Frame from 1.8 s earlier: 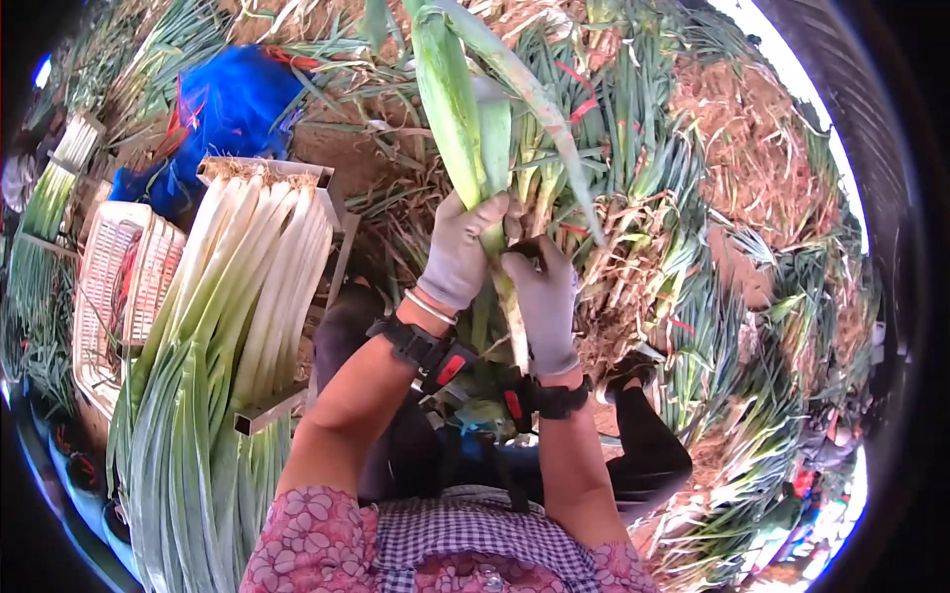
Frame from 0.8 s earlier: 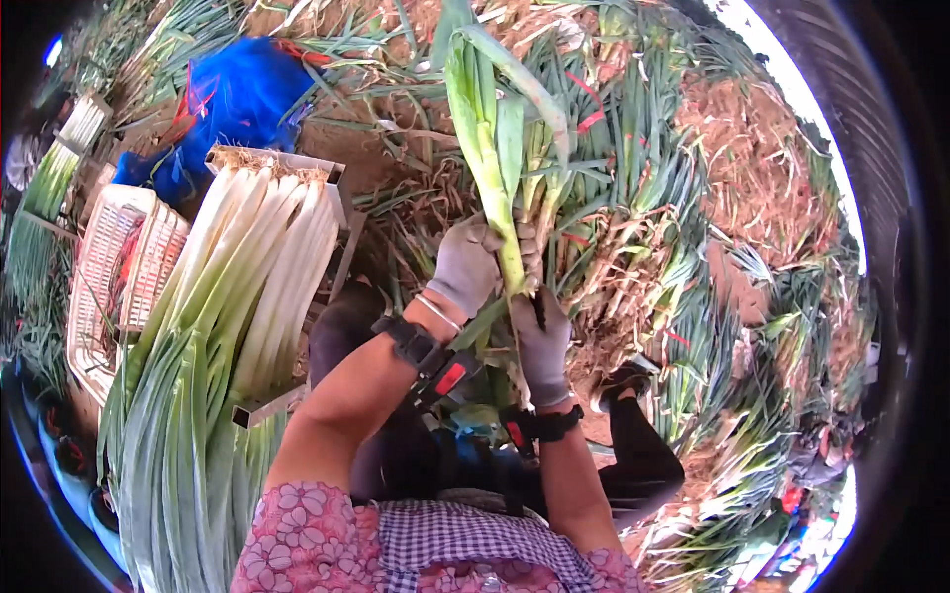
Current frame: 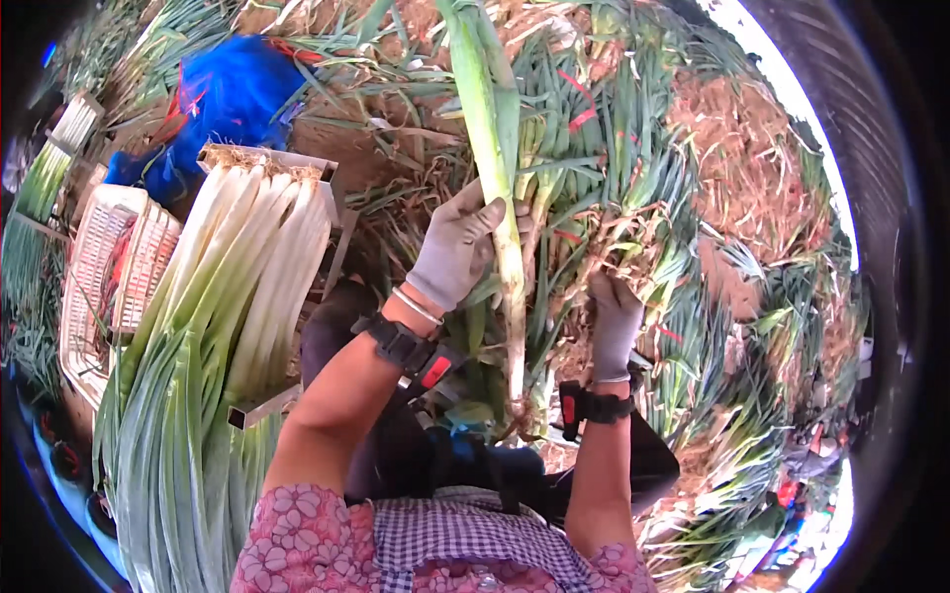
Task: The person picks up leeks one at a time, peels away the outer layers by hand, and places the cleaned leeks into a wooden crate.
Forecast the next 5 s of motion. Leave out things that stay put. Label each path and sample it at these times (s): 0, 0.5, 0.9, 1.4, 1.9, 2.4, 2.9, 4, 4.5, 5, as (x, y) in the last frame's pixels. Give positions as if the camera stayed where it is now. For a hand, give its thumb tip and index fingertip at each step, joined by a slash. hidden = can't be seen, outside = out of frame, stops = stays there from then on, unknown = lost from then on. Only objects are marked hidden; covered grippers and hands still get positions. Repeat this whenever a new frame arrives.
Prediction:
large thick leek: (505, 230) (511, 241) (526, 236) (497, 244) (472, 234) (483, 232) (462, 215) (497, 229) (493, 220) (501, 220)
left hand: (501, 200)/(516, 183) (519, 218)/(532, 197) (514, 206)/(541, 195) (508, 203)/(518, 204) (472, 171)/(483, 188) (486, 168)/(498, 180) (462, 154)/(468, 160) (502, 194)/(496, 179) (496, 191)/(489, 180) (514, 207)/(514, 194)
right hand: (591, 276)/(590, 275) (528, 258)/(530, 253) (542, 247)/(540, 235) (502, 268)/(502, 235) (525, 322)/(549, 290) (508, 278)/(525, 258) (500, 358)/(509, 346) (503, 265)/(513, 248) (497, 253)/(508, 236) (501, 257)/(510, 242)

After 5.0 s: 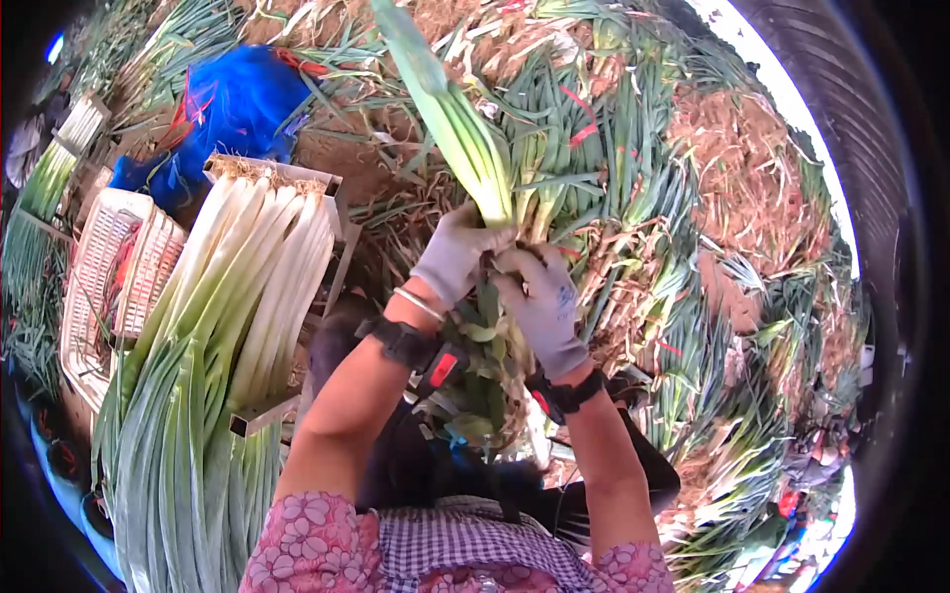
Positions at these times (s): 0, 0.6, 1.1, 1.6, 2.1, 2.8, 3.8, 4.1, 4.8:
large thick leek: (502, 237) (502, 251) (505, 234) (495, 268) (473, 246) (466, 247) (459, 246) (447, 233) (518, 225)
left hand: (515, 225)/(515, 212) (498, 203)/(497, 197) (505, 212)/(510, 205) (514, 223)/(509, 213) (478, 170)/(470, 168) (471, 175)/(472, 181) (451, 172)/(453, 176) (427, 164)/(426, 168) (471, 179)/(486, 192)
right hand: (502, 274)/(510, 260) (583, 341)/(588, 336) (511, 293)/(530, 265) (501, 308)/(512, 294) (520, 391)/(517, 381) (485, 313)/(492, 294) (508, 391)/(518, 382) (580, 451)/(581, 453) (535, 264)/(521, 266)

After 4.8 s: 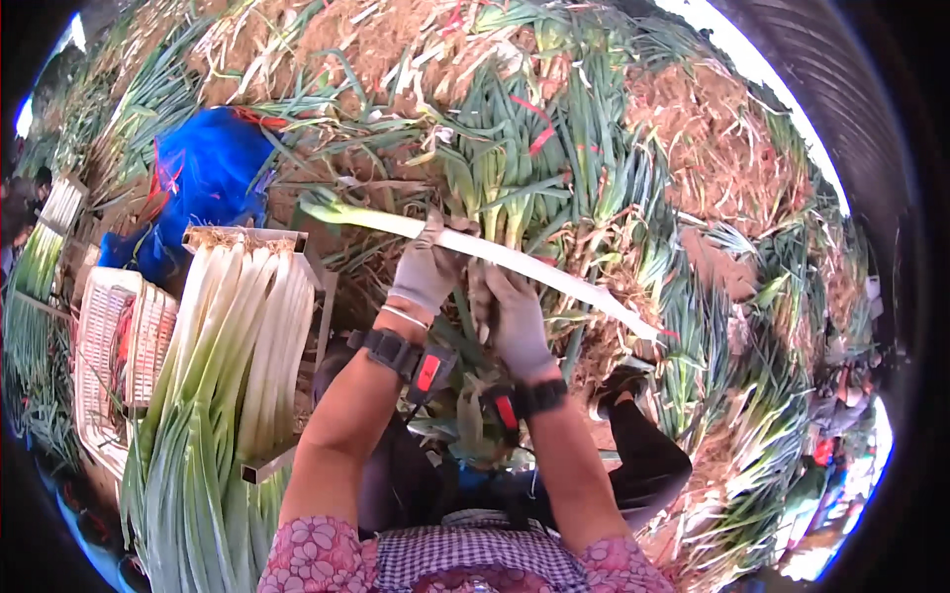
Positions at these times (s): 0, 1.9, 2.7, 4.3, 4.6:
large thick leek: (478, 248) (493, 266) (158, 77) hidden hidden
left hand: (426, 211)/(443, 221) (518, 287)/(516, 282) (53, 230)/(41, 223) (430, 297)/(427, 261) (498, 312)/(497, 298)
right hand: (499, 282)/(487, 286) (533, 297)/(543, 263) (606, 68)/(556, 43) (479, 365)/(481, 360) (546, 320)/(543, 321)

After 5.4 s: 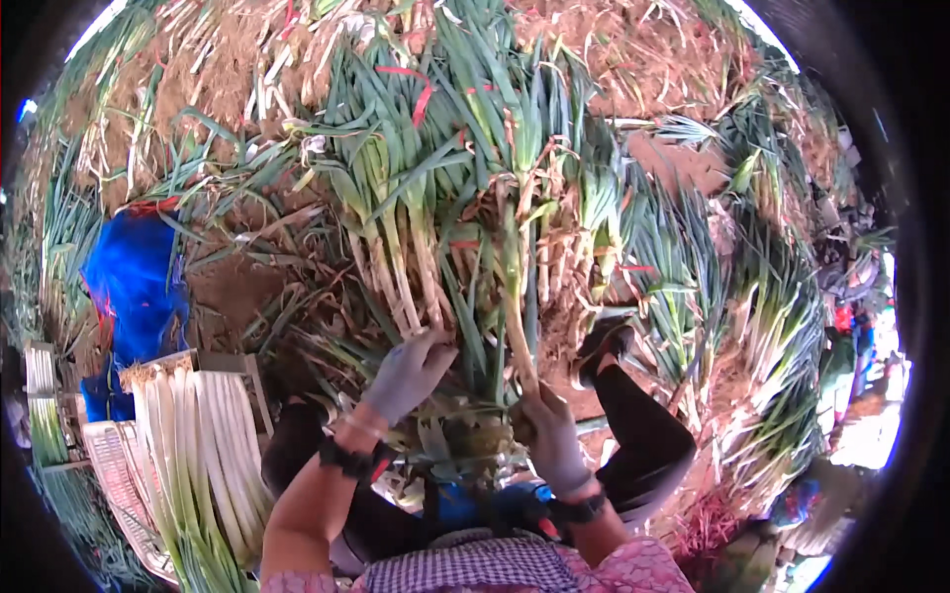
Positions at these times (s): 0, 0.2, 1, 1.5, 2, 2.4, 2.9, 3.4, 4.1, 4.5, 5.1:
leek with a drooping leaf: (514, 282) (513, 351) (268, 355) (364, 367) (343, 333) (349, 339) (346, 314) (294, 327) (271, 333) (278, 331) (294, 305)
left hand: (450, 349)/(443, 332) (493, 323)/(511, 322) (175, 339)/(197, 291) (335, 327)/(361, 297) (322, 299)/(337, 283) (339, 336)/(348, 304) (343, 322)/(355, 309) (249, 294)/(250, 280) (257, 302)/(265, 295) (244, 301)/(248, 298) (332, 317)/(340, 317)
right hand: (529, 394)/(522, 411) (596, 500)/(589, 489) (515, 406)/(500, 350) (370, 382)/(369, 349) (456, 409)/(466, 385) (367, 379)/(373, 326) (359, 363)/(365, 341) (463, 438)/(459, 411) (384, 408)/(382, 406) (512, 476)/(509, 474) (407, 431)/(408, 415)

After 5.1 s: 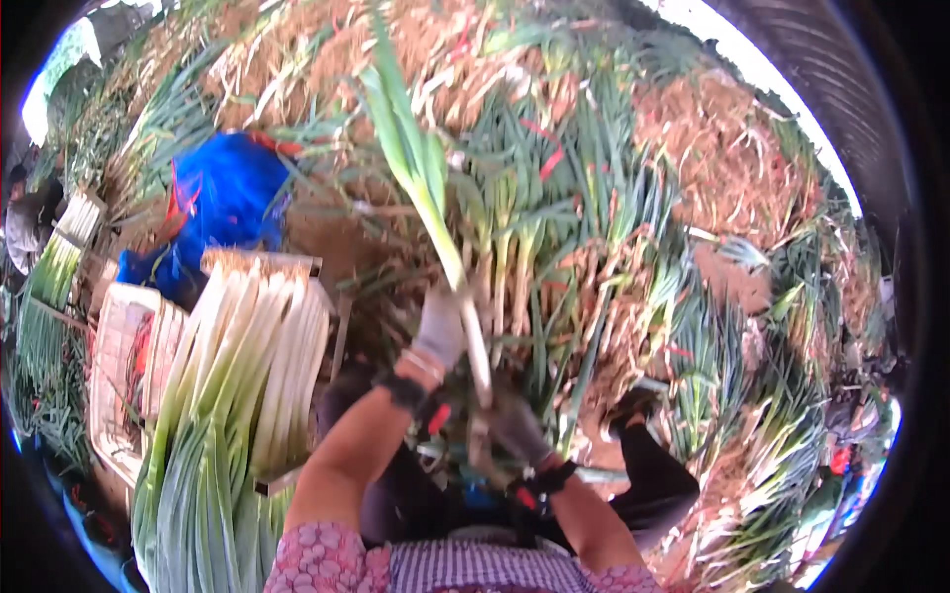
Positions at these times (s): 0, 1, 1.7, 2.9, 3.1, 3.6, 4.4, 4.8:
slender leek: hidden (610, 276) (577, 265) (475, 314) (481, 297) (481, 320) (485, 305) (466, 315)
left hand: (478, 280)/(482, 285) (506, 342)/(514, 314) (522, 336)/(529, 318) (454, 269)/(479, 266) (457, 262)/(478, 262) (475, 279)/(487, 283) (472, 267)/(493, 266) (459, 267)/(470, 266)
right hand: (477, 409)/(481, 396) (588, 347)/(582, 350) (540, 328)/(522, 336) (508, 414)/(504, 395) (485, 378)/(494, 356) (487, 323)/(492, 314) (485, 309)/(493, 290) (481, 344)/(489, 335)

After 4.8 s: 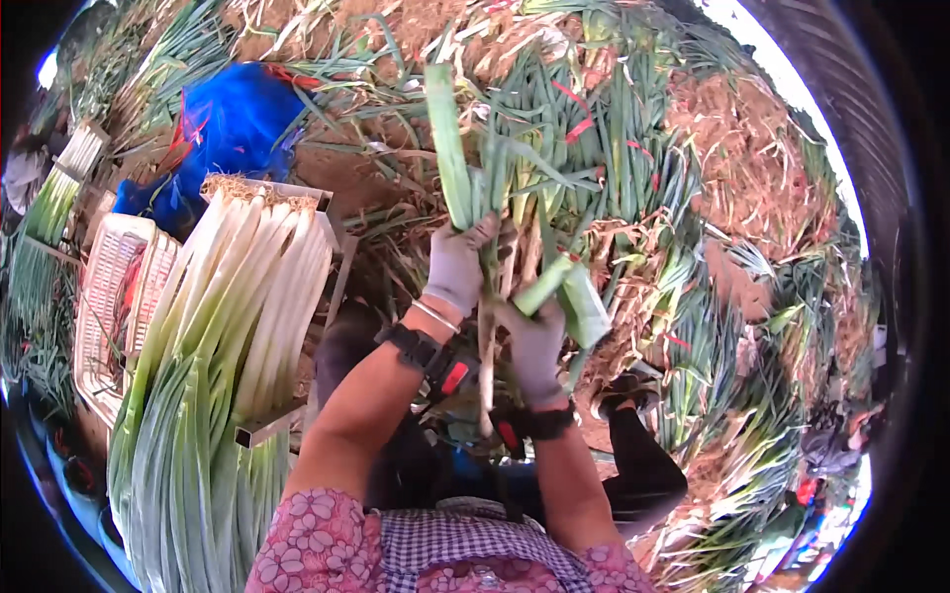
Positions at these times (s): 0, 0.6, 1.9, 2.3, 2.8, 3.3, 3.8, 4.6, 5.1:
slender leek: (487, 267) (492, 250) (457, 242) (470, 241) (487, 248) (498, 248) (505, 254) (500, 252) (497, 263)
left hand: (487, 215)/(498, 217) (488, 203)/(497, 207) (448, 179)/(448, 173) (458, 186)/(460, 179) (494, 209)/(489, 199) (504, 208)/(503, 205) (503, 203)/(526, 214) (486, 201)/(503, 209) (503, 224)/(511, 239)
right hand: (499, 301)/(509, 292) (490, 294)/(505, 275) (551, 334)/(547, 339) (489, 311)/(508, 283) (503, 299)/(508, 289) (498, 275)/(514, 258) (521, 260)/(520, 246) (497, 285)/(519, 260) (499, 285)/(513, 277)

